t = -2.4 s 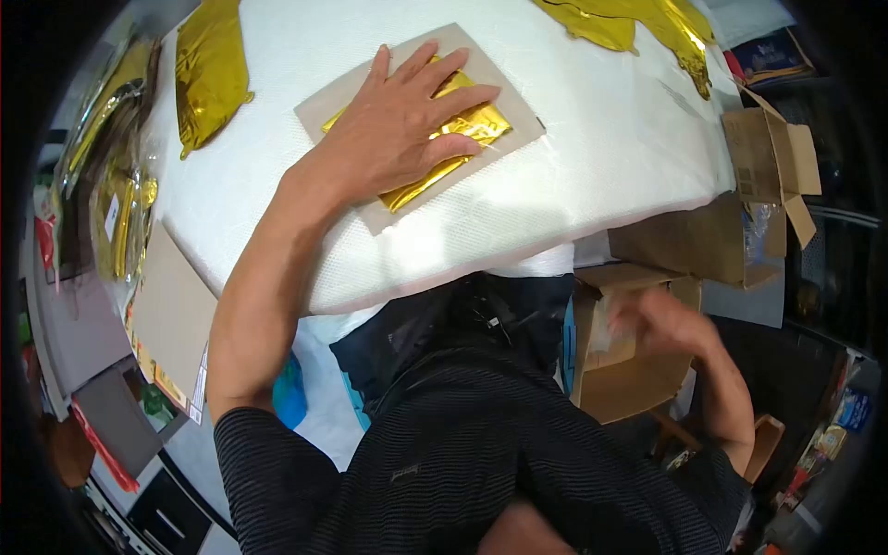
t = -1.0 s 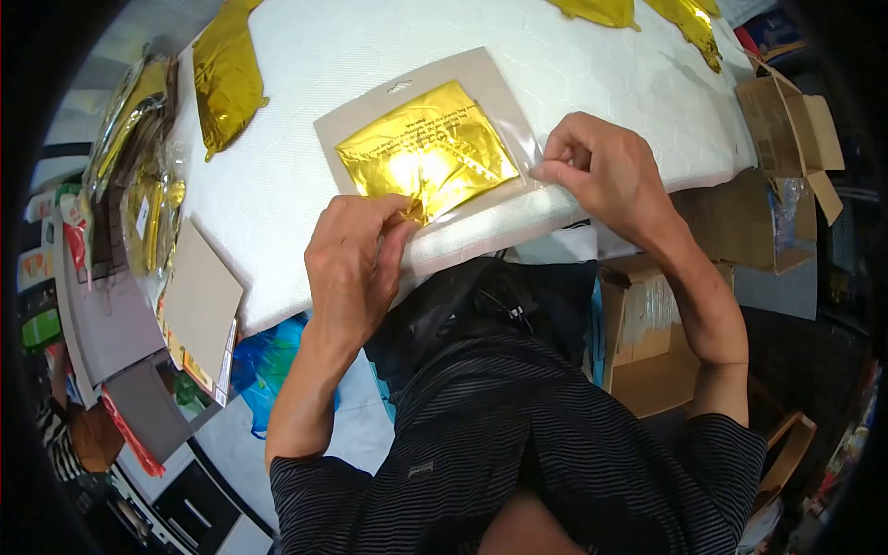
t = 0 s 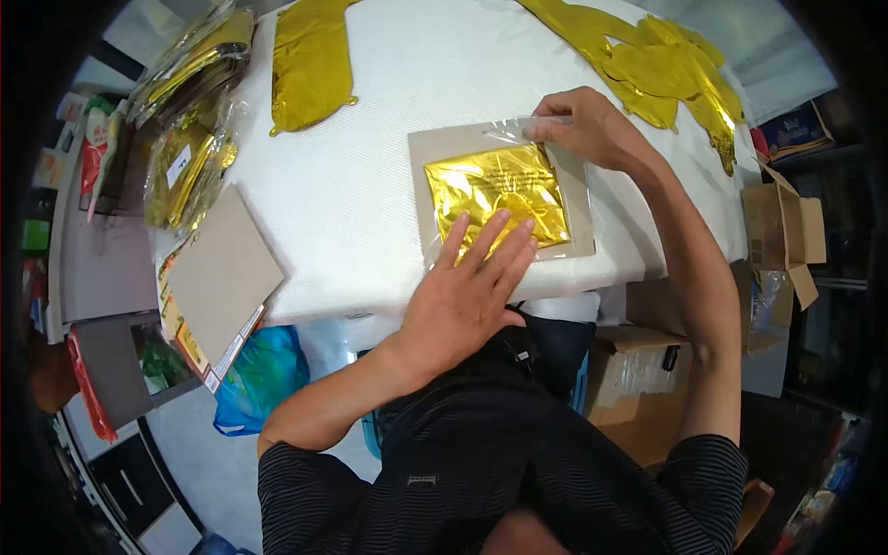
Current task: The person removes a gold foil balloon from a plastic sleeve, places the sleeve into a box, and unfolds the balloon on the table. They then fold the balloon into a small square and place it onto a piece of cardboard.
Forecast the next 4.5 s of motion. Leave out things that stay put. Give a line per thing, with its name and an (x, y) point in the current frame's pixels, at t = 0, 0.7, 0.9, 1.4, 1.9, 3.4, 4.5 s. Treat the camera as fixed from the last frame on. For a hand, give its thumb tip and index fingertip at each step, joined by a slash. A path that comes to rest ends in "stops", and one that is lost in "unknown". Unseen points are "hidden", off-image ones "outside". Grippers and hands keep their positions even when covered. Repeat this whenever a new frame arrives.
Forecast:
packaged gold balloon with cardboard backing: (499, 194) (583, 139) (597, 177) (710, 361) (633, 397) hidden hidden
left hand: (514, 328)/(535, 243) (477, 152)/(435, 81) (524, 167)/(513, 130) (628, 269)/(634, 224) (598, 236)/(590, 216) (597, 236)/(597, 230) (604, 202)/(605, 181)
right hand: (530, 133)/(539, 127) (694, 143)/(687, 144) (697, 153)/(687, 157) (735, 376)/(739, 352) (649, 417)/(648, 418) (695, 348)/(697, 339) (636, 97)/(644, 89)

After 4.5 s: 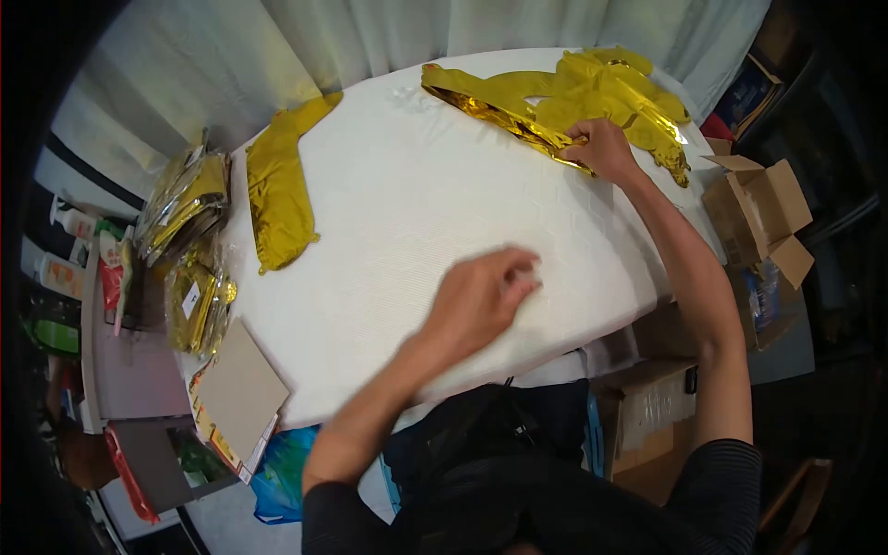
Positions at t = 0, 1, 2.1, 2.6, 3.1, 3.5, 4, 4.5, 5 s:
gold foil letter A balloon: (513, 104) (532, 119) (556, 119) (573, 97) (577, 21) (473, 200) (450, 211) (467, 201) (441, 221)
left hand: (532, 282)/(531, 260) (527, 135)/(503, 105) (533, 93)/(530, 99) (549, 44)/(545, 53) outside (396, 223)/(400, 234) (436, 274)/(367, 213) (425, 261)/(374, 202) (350, 256)/(329, 207)
right hand: (564, 152)/(570, 140) (559, 131)/(574, 145) (524, 186)/(508, 169) (485, 111)/(494, 91) (488, 112)/(486, 101) (511, 72)/(506, 65) (462, 278)/(451, 231) (459, 284)/(456, 239) (462, 282)/(456, 239)

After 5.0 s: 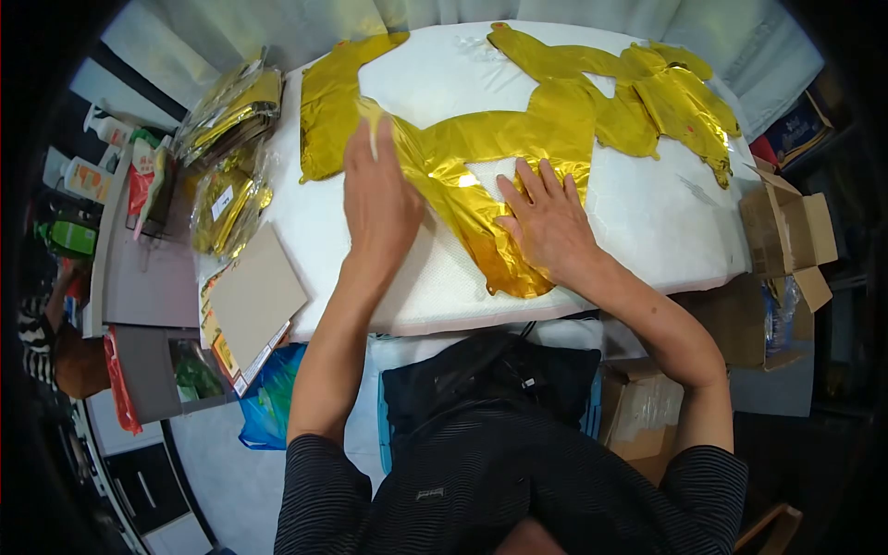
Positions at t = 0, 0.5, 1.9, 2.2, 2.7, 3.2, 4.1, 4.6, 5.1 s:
gold foil letter A balloon: (493, 160) (480, 208) (403, 194) stops
gold foil letter F balloon: (330, 104) (330, 104) (301, 119) (303, 117) (301, 113) (297, 116) (298, 109) stops
left hand: (400, 172)/(390, 120) (443, 243)/(458, 217) (316, 159)/(315, 151) (315, 152)/(319, 149) (318, 149)/(315, 151) (318, 140)/(310, 151) (303, 139)/(306, 127) (309, 141)/(310, 139) (315, 142)/(314, 140)
right hand: (503, 219)/(505, 179) (521, 221)/(527, 178) (335, 155)/(334, 141) (332, 146)/(332, 138) (328, 134)/(328, 126) (326, 138)/(321, 116) (323, 150)/(332, 134) (320, 138)/(334, 134) (326, 142)/(338, 134)

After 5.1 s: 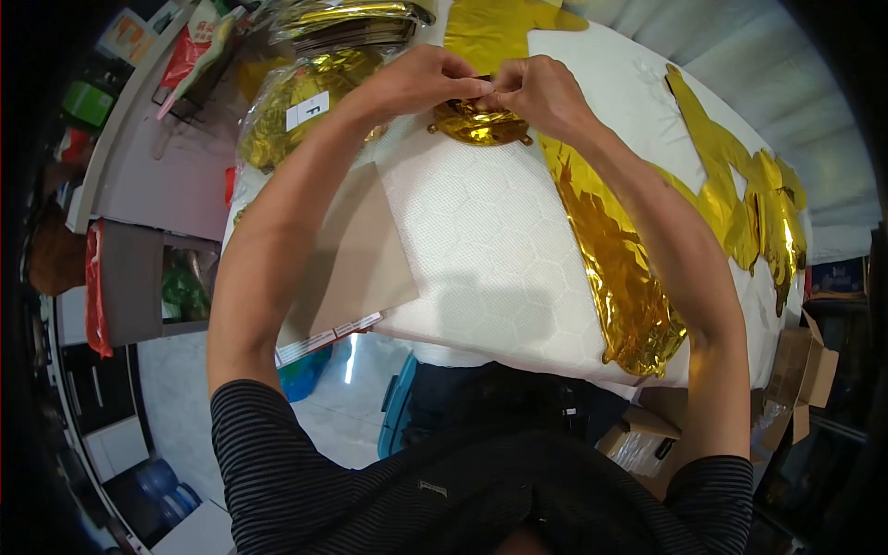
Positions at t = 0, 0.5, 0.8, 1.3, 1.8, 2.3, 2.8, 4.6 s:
left hand: (479, 94)/(469, 87) (473, 92)/(467, 89) (467, 89)/(463, 84) (471, 102)/(464, 86) (479, 88)/(458, 91) (476, 106)/(462, 96) (474, 100)/(458, 95) outside/(613, 3)
right hand: (487, 98)/(504, 96) (476, 107)/(510, 100) (490, 88)/(498, 88) (486, 83)/(507, 89) (496, 90)/(498, 75) (501, 79)/(496, 56) (487, 98)/(490, 61) unknown

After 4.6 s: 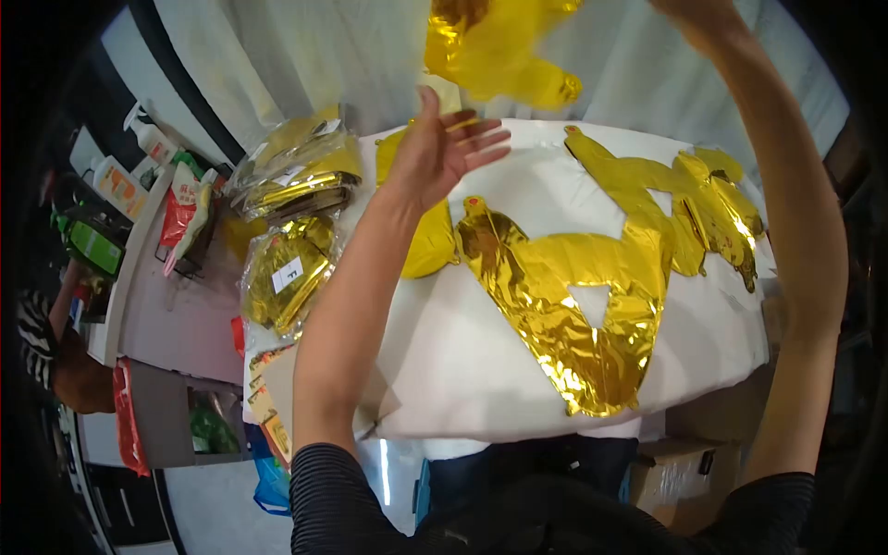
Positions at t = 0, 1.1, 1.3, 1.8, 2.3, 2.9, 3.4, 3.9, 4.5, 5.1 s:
gold foil letter F balloon: (497, 42) (606, 319) (603, 320) (601, 317) (600, 307) (597, 303) (591, 304) (610, 333) (612, 300) (620, 251)
left hand: (439, 86)/(479, 115) (558, 218)/(549, 222) (558, 222)/(548, 225) (552, 211)/(542, 215) (545, 204)/(534, 194) (537, 208)/(531, 192) (533, 209)/(528, 192) (577, 251)/(574, 220) (587, 294)/(586, 251) unknown
right hand: outside (627, 397)/(621, 388) (619, 396)/(612, 387) (620, 407)/(609, 394) (622, 408)/(609, 395) (622, 405)/(610, 395) (623, 405)/(610, 394) (622, 410)/(610, 395) (685, 336)/(681, 314) (708, 231)/(719, 227)

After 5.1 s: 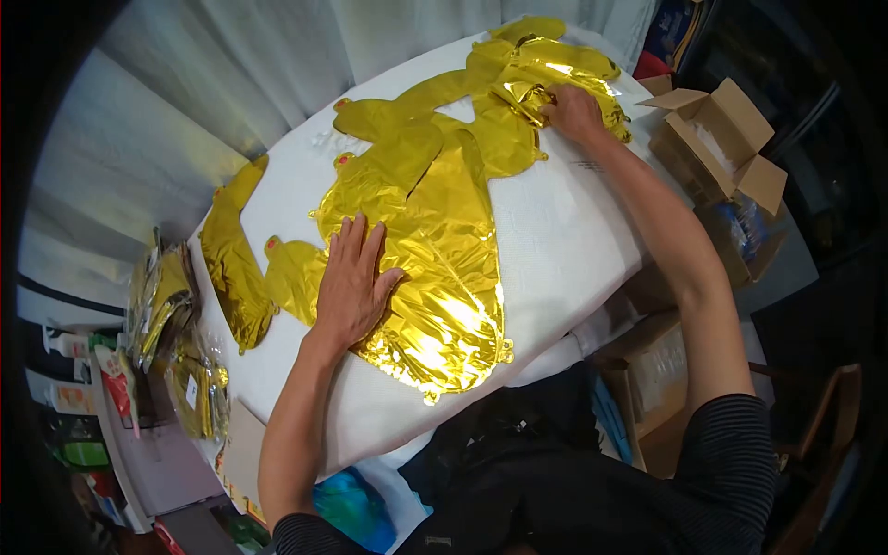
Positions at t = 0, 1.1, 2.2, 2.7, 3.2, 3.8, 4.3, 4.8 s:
rounded gold foil letter balloon: (558, 76) (561, 130) (570, 218) (447, 231) (404, 248) (401, 270) (396, 263) (404, 251)
right hand: (538, 106)/(551, 94) (556, 195)/(543, 190) (564, 325)/(557, 321) (518, 346)/(508, 353) (488, 350)/(483, 361) (482, 368)/(469, 366) (488, 368)/(476, 368) (491, 367)/(479, 368)

